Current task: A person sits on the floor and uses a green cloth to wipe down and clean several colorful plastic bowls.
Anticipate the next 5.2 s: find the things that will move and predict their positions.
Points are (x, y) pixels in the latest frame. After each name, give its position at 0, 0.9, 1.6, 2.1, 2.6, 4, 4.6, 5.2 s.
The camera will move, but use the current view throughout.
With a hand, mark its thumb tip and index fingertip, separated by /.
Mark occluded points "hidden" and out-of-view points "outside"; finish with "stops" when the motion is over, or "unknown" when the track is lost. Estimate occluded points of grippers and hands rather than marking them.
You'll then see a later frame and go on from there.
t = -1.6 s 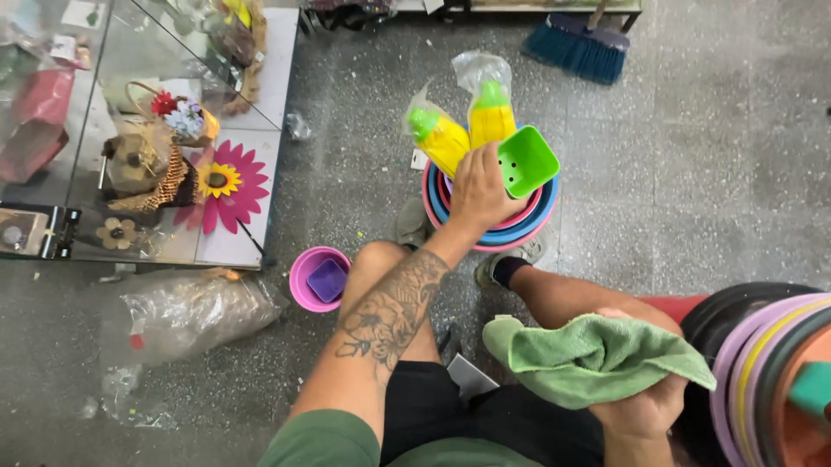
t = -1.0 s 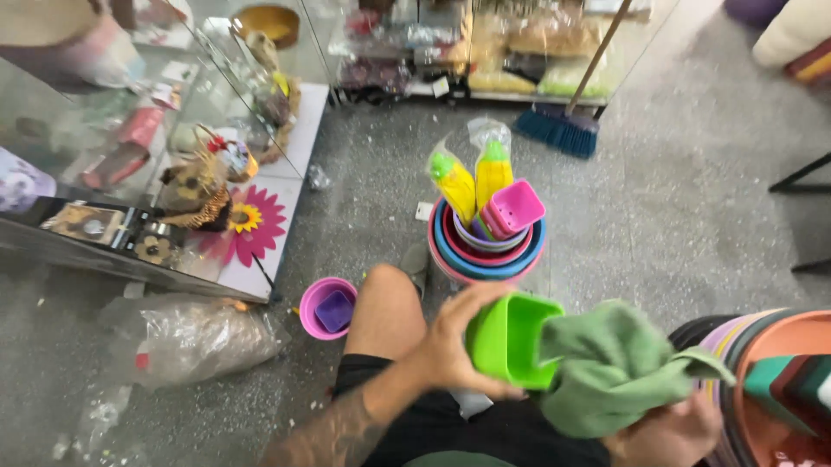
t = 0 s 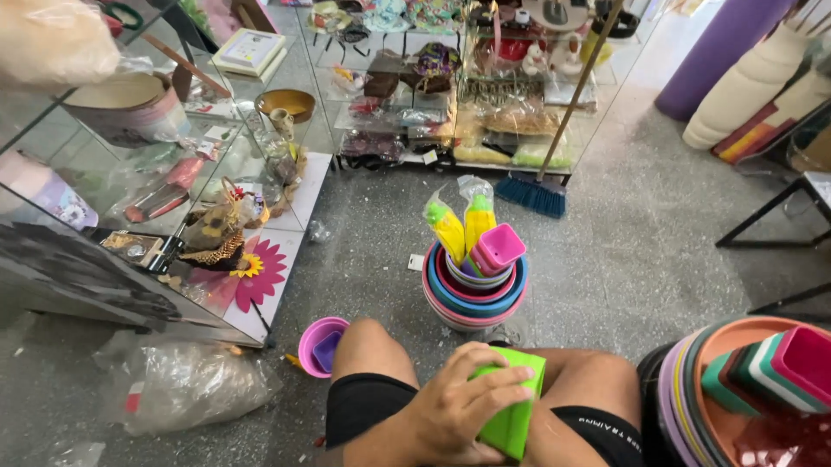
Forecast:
lime green square plastic pot: (509, 402) (500, 391) (497, 396) (493, 401) (502, 406) (503, 368) (479, 376) (479, 375)
green cloth: hidden hidden hidden hidden hidden (557, 362) (522, 363) (522, 360)
left hand: (509, 445)/(527, 392) (509, 427)/(521, 380) (512, 434)/(480, 370) (500, 432)/(475, 386) (485, 415)/(487, 410) (445, 371)/(472, 321) (454, 337)/(473, 295) (454, 339)/(472, 292)

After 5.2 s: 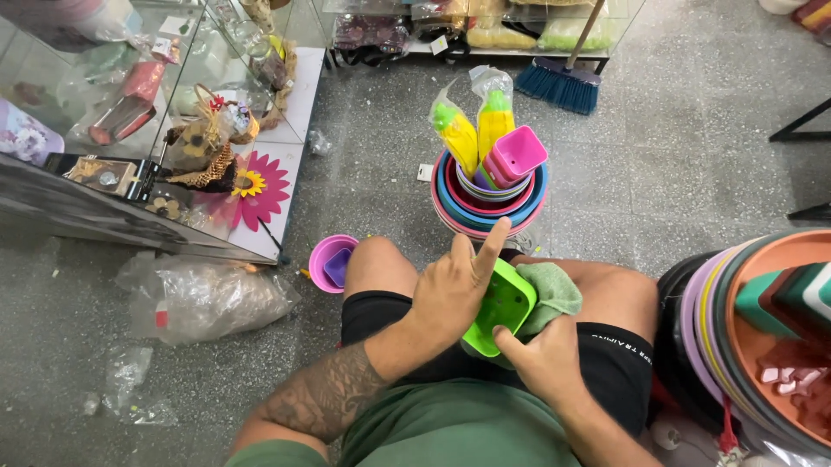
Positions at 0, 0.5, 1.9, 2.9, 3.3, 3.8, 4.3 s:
lime green square plastic pot: (501, 306) (497, 306) (516, 324) (511, 326) (489, 309) (492, 311) (488, 299)
green cloth: (551, 293) (547, 290) hidden (555, 362) (513, 357) (519, 353) (525, 348)
left hand: (476, 268)/(499, 216) (471, 270)/(491, 220) (527, 385)/(516, 293) (510, 379)/(511, 285) (488, 304)/(486, 264) (495, 298)/(486, 265) (475, 274)/(482, 252)
right hand: (502, 334)/(525, 278) (502, 330)/(519, 289) (532, 440)/(491, 341) (536, 425)/(505, 341) (469, 424)/(463, 333) (477, 395)/(469, 331) (507, 413)/(489, 324)

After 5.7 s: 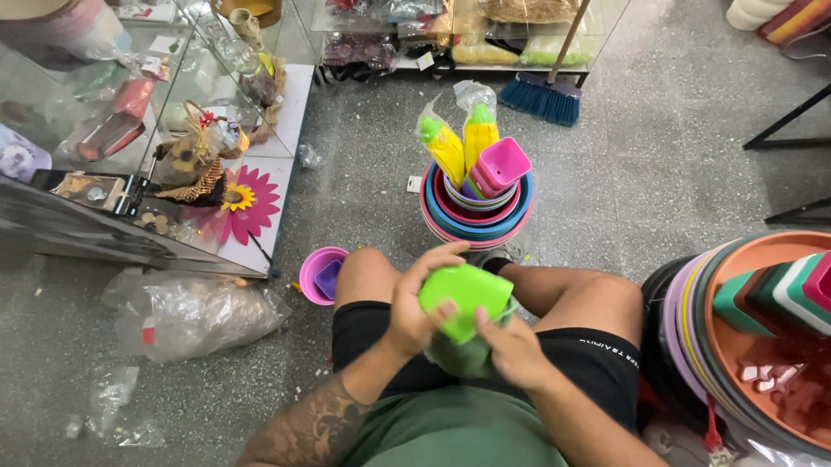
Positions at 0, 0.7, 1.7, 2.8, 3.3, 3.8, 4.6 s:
lime green square plastic pot: (465, 300) (474, 302) (468, 305) (473, 294) (483, 312) (490, 309) (492, 306)
green cloth: (465, 353) (469, 348) (497, 355) (516, 344) (499, 366) (496, 365) (486, 364)
left hand: (453, 302)/(458, 262) (464, 281)/(463, 260) (449, 288)/(458, 257) (451, 285)/(457, 245) (482, 303)/(472, 257) (489, 298)/(479, 256) (496, 303)/(476, 252)
right hand: (483, 318)/(464, 310) (445, 368)/(450, 324) (523, 326)/(484, 316) (525, 328)/(504, 298) (461, 405)/(468, 324) (458, 381)/(470, 325) (482, 384)/(473, 333)

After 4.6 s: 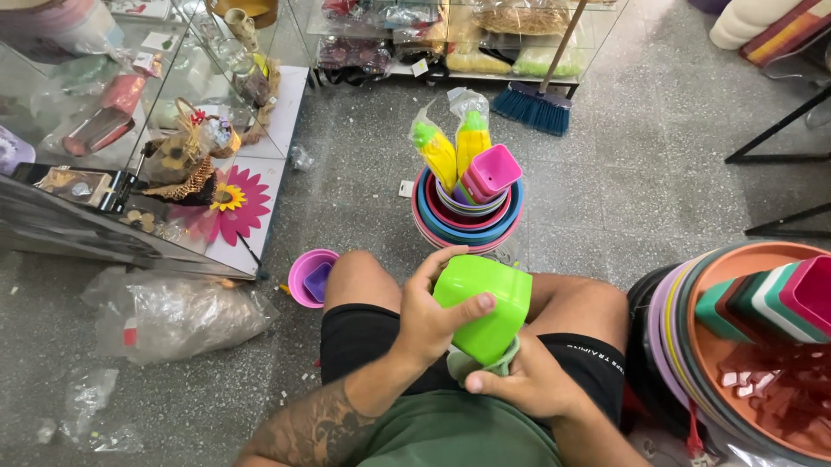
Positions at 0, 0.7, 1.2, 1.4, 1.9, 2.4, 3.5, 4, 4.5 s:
lime green square plastic pot: (484, 306) (447, 276) (450, 279) (441, 279) (474, 307) (479, 311) (488, 310) (508, 287) (493, 299)
green cloth: (478, 365) (535, 334) (510, 314) (525, 296) (461, 368) (462, 370) (513, 369) (475, 334) (478, 380)
left hand: (489, 304)/(469, 254) (424, 244)/(433, 236) (426, 247)/(436, 239) (424, 251)/(427, 237) (466, 287)/(458, 260) (487, 306)/(465, 254) (486, 341)/(456, 254) (471, 317)/(470, 240) (477, 314)/(475, 247)
right hand: (474, 384)/(466, 334) (547, 306)/(547, 273) (515, 305)/(510, 300) (524, 303)/(521, 288) (465, 373)/(485, 311) (460, 374)/(454, 355) (476, 371)/(471, 340) (486, 346)/(493, 328) (501, 423)/(490, 305)

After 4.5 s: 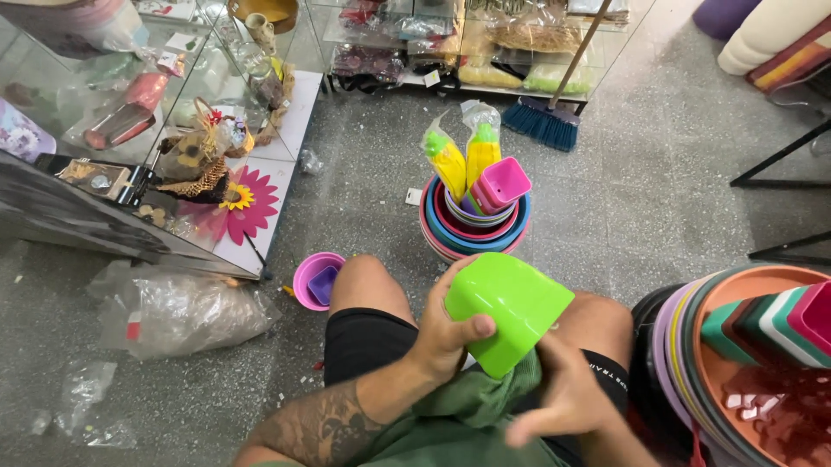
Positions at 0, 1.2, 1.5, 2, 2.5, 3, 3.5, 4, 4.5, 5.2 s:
lime green square plastic pot: (509, 311) (520, 315) (503, 317) (508, 336) (504, 337) (511, 306) (508, 318) (472, 287) (505, 338) (503, 294)
green cloth: (491, 392) hidden hidden hidden hidden hidden (464, 384) (513, 302) (544, 397) (546, 337)
left hand: (494, 326)/(491, 258) (501, 318)/(501, 258) (494, 333)/(478, 263) (488, 365)/(484, 269) (491, 394)/(478, 270) (493, 311)/(485, 243) (490, 341)/(484, 260) (469, 279)/(461, 248) (520, 371)/(509, 280) (532, 327)/(480, 248)
right hand: (513, 437)/(505, 316) (481, 387)/(489, 328) (476, 414)/(479, 337) (470, 429)/(474, 356) (513, 458)/(498, 357) (492, 370)/(484, 333) (563, 385)/(521, 321) (493, 378)/(502, 316) (550, 335)/(512, 278) (579, 288)/(562, 295)

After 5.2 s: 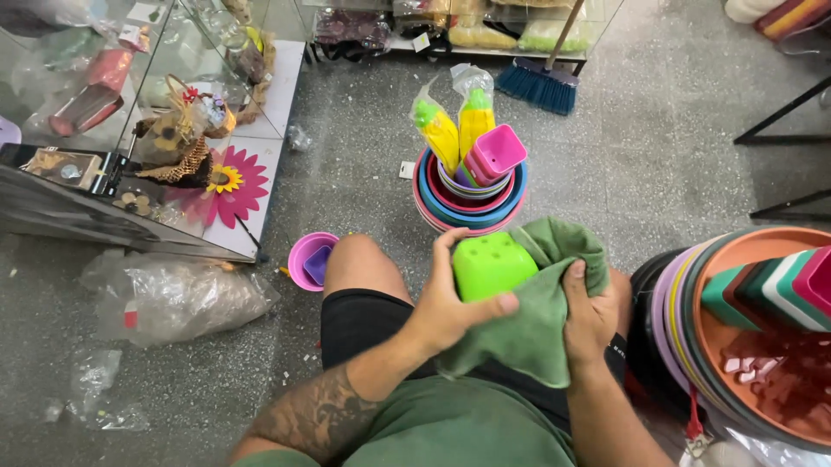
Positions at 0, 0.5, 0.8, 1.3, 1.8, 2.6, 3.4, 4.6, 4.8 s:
lime green square plastic pot: (493, 270) (480, 270) (474, 275) (506, 275) (503, 286) (505, 289) (492, 269) (504, 308) (503, 306)
green cloth: (539, 311) (531, 272) (509, 305) (535, 315) (543, 309) (541, 311) (531, 288) (550, 318) (542, 339)
left hand: (523, 303)/(468, 223) (472, 264)/(480, 232) (496, 310)/(485, 236) (492, 279)/(473, 233) (535, 349)/(499, 247) (511, 308)/(500, 246) (517, 306)/(477, 235) (496, 315)/(509, 253) (488, 307)/(514, 248)
right hand: (572, 260)/(555, 268) (510, 332)/(511, 280) (489, 364)/(479, 309) (561, 294)/(573, 245) (548, 324)/(549, 260) (568, 283)/(550, 254) (529, 280)/(543, 243) (565, 302)/(556, 276) (569, 295)/(563, 271)

